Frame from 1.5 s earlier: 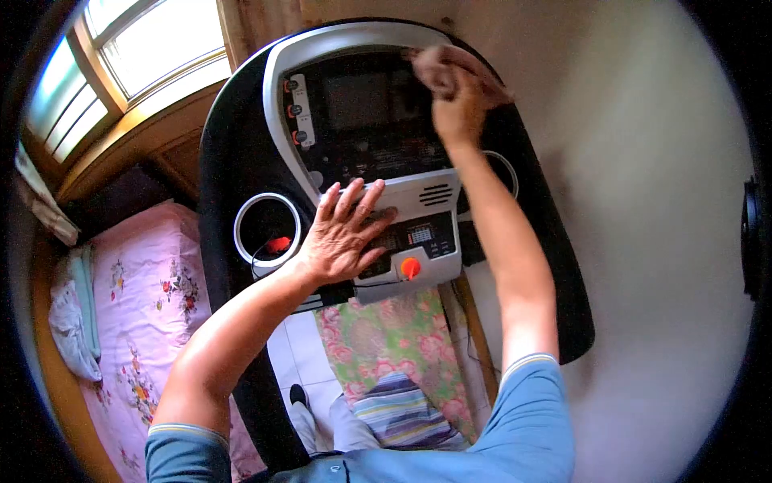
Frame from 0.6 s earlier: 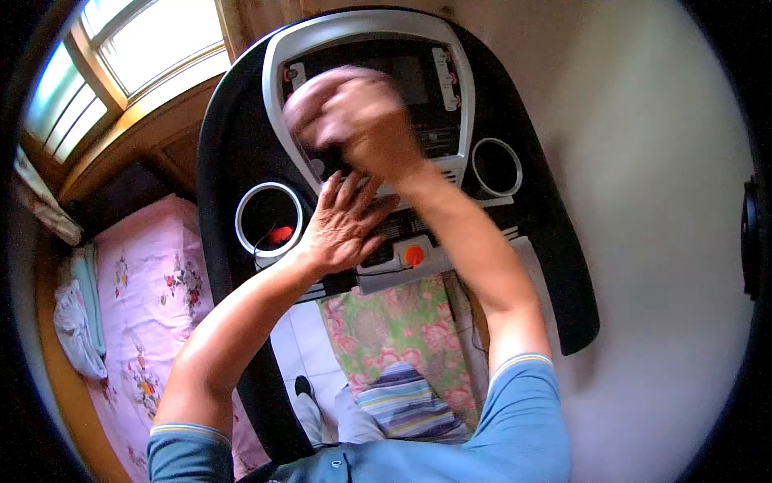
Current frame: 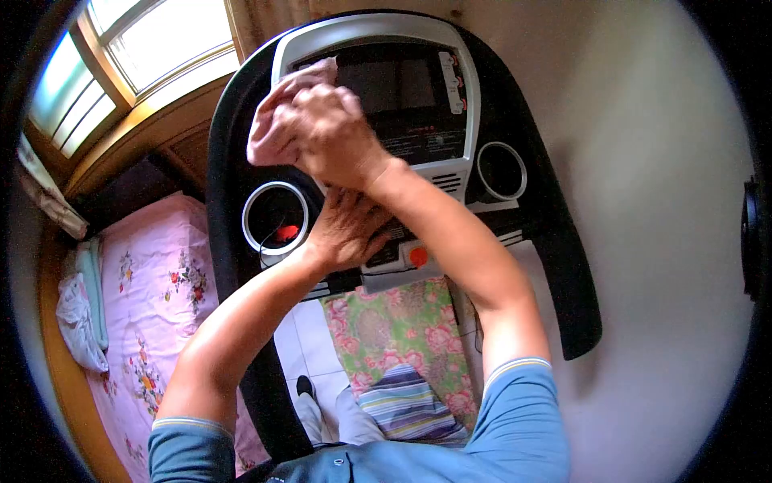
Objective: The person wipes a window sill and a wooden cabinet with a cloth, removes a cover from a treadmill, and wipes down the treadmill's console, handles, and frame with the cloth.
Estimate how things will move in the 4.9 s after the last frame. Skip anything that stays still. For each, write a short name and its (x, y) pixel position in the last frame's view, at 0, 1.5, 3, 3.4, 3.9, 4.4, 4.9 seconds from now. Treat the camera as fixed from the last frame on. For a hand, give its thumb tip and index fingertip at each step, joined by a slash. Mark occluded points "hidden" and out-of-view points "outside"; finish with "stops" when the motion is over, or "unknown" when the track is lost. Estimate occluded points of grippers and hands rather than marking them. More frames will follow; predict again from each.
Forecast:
pink cloth: (282, 114) (449, 150) (313, 129) (302, 120) (292, 102) (294, 100) (310, 121)
right hand: (302, 133)/(283, 118) (457, 144)/(462, 137) (334, 114)/(312, 103) (314, 100)/(307, 95) (293, 82)/(304, 79) (298, 81)/(310, 78) (325, 106)/(319, 101)

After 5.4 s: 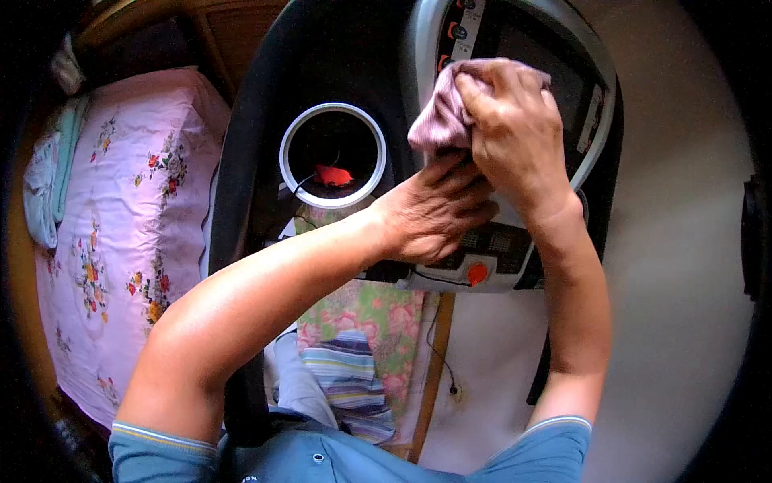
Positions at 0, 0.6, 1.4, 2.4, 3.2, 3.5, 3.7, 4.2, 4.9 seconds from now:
pink cloth: (451, 106) (577, 164) (574, 127) (551, 145) (537, 143) (522, 149) (546, 158) (546, 206) (495, 204)
left hand: (461, 238)/(487, 210) (457, 234)/(490, 211) (452, 232)/(490, 209) (455, 232)/(490, 208) (455, 233)/(493, 212) (458, 239)/(481, 221) (430, 246)/(461, 231) (380, 227)/(401, 213) (389, 239)/(402, 228)
right hand: (484, 92)/(464, 72) (595, 189)/(600, 159) (595, 134)/(592, 121) (568, 160)/(576, 148) (554, 158)/(559, 152) (452, 133)/(460, 120) (556, 162)/(557, 154) (539, 216)/(546, 209) (484, 229)/(483, 215)

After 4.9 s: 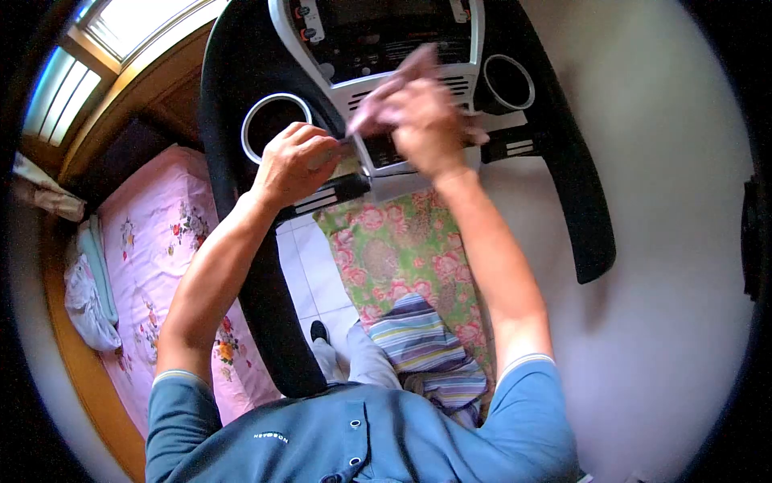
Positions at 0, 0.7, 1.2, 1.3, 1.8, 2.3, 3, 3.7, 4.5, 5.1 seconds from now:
pink cloth: (396, 94) (372, 106) (373, 153) (408, 143) (430, 161) (474, 172) (443, 181) (259, 216) (302, 327) (282, 392)
left hand: (331, 159)/(333, 145) (329, 148)/(336, 131) (328, 155)/(340, 138) (331, 155)/(342, 138) (350, 182)/(359, 157) (353, 187)/(364, 165) (339, 162)/(347, 146) (276, 135)/(277, 120) (234, 139)/(242, 127) (240, 143)/(248, 132)
right hand: (401, 117)/(391, 106) (348, 133)/(406, 86) (386, 184)/(377, 156) (434, 169)/(436, 145) (424, 182)/(455, 174) (447, 180)/(467, 184) (411, 190)/(438, 184) (242, 235)/(249, 226) (308, 348)/(300, 325) (316, 422)/(295, 413)

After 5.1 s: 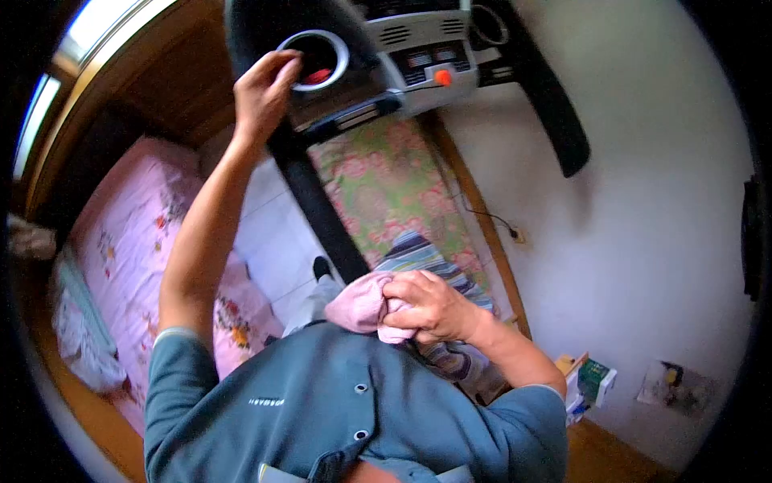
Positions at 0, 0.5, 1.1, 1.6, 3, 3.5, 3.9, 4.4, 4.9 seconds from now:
pink cloth: (367, 305) (589, 147) (533, 94) (550, 110) outside outside outside outside outside
left hand: (295, 63)/(298, 55) (439, 110)/(454, 89) (405, 120)/(429, 93) (408, 116)/(429, 95) (411, 112)/(431, 99) (407, 115)/(427, 104) (408, 115)/(424, 104) (414, 114)/(434, 97) (409, 114)/(426, 105)
right hand: (410, 325)/(391, 319) (585, 168)/(590, 151) (536, 111)/(534, 94) (565, 131)/(560, 115) outside outside outside outside outside

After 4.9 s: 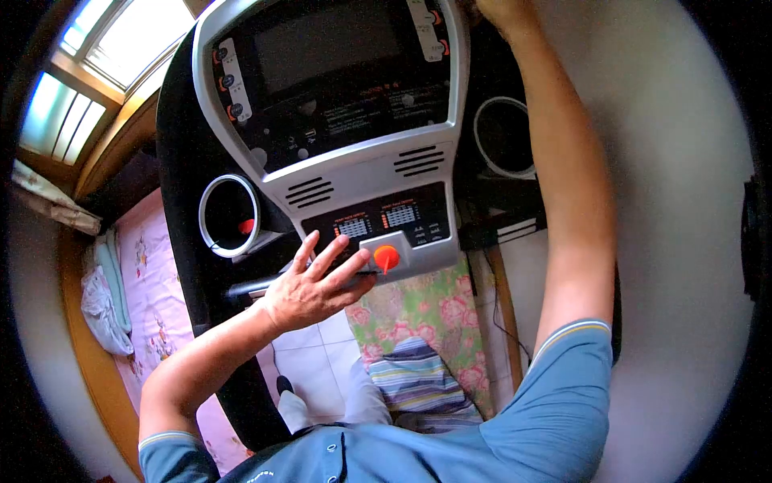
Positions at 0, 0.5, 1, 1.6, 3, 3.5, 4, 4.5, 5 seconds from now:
pink cloth: (468, 6) (503, 89) (498, 151) (500, 76) (489, 118) (500, 144) (485, 111) (478, 141) (514, 89)
right hand: outside (501, 71)/(493, 74) (498, 135)/(494, 132) (525, 94)/(522, 82) (477, 134)/(476, 107) (529, 121)/(503, 101) (484, 125)/(478, 102) (486, 141)/(470, 115) (531, 113)/(525, 98)

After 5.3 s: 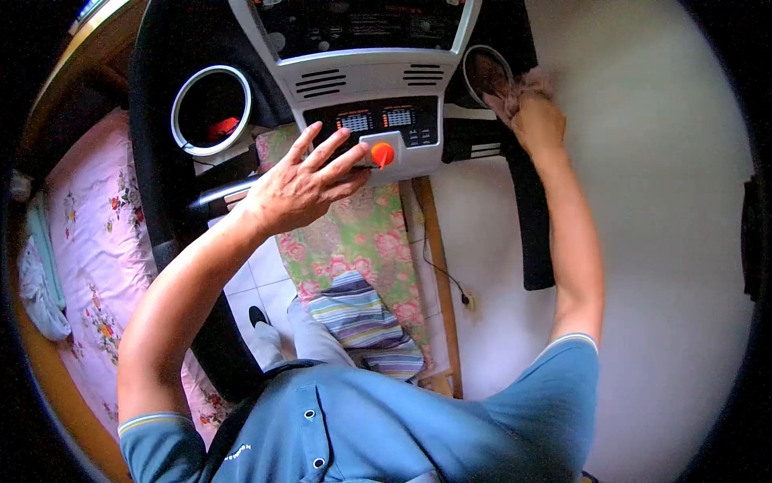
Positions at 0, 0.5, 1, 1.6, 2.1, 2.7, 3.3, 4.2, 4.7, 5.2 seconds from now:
pink cloth: (516, 92) (459, 134) (470, 140) (466, 159) (478, 173) (456, 172) (563, 264) (343, 210) (350, 265) (299, 273)
left hand: (329, 194)/(362, 176) (329, 195)/(365, 173) (329, 196)/(367, 174) (330, 197)/(364, 173) (330, 199)/(361, 175) (327, 199)/(363, 171) (326, 203)/(370, 170) (295, 244)/(325, 224) (332, 278)/(328, 233) (297, 266)/(309, 256)
right hand: (504, 104)/(515, 101) (494, 120)/(496, 111) (507, 117)/(516, 116) (435, 133)/(442, 129) (487, 191)/(479, 170) (471, 163)/(461, 173) (550, 287)/(558, 277) (368, 195)/(363, 204) (362, 256)/(340, 257) (270, 310)/(311, 257)

